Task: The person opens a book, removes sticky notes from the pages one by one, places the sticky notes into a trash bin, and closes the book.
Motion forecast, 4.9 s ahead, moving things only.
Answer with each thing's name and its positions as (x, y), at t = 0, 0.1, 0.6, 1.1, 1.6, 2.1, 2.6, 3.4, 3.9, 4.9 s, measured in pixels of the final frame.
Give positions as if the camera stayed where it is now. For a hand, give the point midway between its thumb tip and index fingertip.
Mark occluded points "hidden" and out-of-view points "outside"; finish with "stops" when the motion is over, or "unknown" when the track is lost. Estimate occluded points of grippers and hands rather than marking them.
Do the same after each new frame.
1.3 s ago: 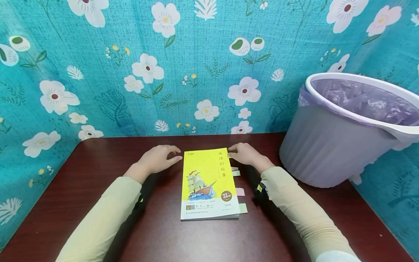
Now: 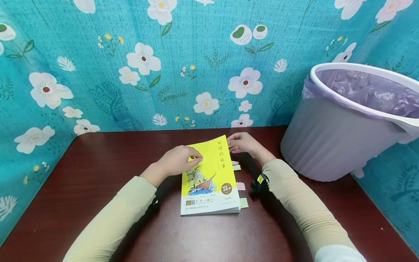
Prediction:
yellow paperback book: (209, 177) (209, 177) (208, 175) (207, 177) (207, 177) (207, 177) (205, 177) (198, 178) (191, 180) (189, 180)
narrow yellow sticky tab: hidden hidden hidden hidden (217, 132) (217, 137) (224, 143) (225, 146) (227, 148) hidden
left hand: (205, 162) (205, 161) (217, 156) (230, 164) (225, 164) (220, 163) (212, 164) (180, 162) (159, 172) (153, 183)
right hand: (230, 142) (230, 141) (224, 136) (218, 133) (217, 133) (220, 134) (224, 145) (226, 150) (228, 153) (225, 158)

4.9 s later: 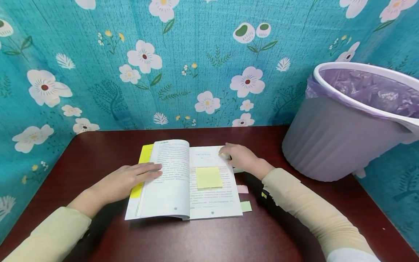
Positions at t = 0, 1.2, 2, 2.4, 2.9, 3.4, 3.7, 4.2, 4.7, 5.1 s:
square yellow sticky note: (209, 178) (209, 178) (207, 178) (207, 179) (207, 175) (208, 173) (208, 172) (211, 170) (222, 163) (232, 159)
left hand: (154, 183) (170, 186) (183, 191) (189, 189) stops
right hand: (227, 157) (223, 178) (218, 184) (217, 185) (221, 183) (224, 182) (224, 181) (227, 177) (237, 171) (247, 166)

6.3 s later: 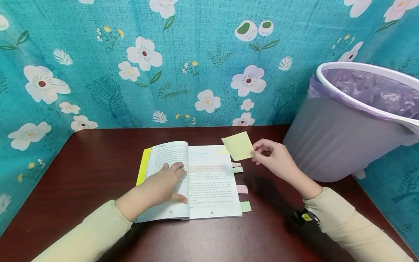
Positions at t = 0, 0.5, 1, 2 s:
square yellow sticky note: (238, 146) (244, 145) (255, 132) (294, 105)
right hand: (255, 153) (261, 148) (275, 137) (318, 113)

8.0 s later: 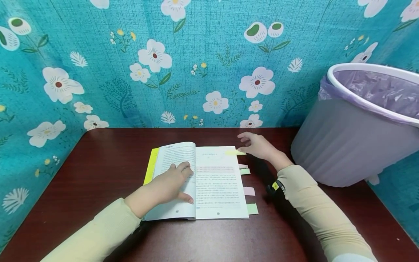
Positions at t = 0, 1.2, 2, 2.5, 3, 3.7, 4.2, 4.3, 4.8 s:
narrow yellow sticky tab: (235, 152) (234, 153) (235, 153) (234, 152) (237, 151) (243, 147) (242, 148) (243, 149) (246, 144)
right hand: (242, 143) (242, 152) (240, 151) (240, 151) (242, 151) (249, 146) (252, 145) (253, 146) (257, 143)

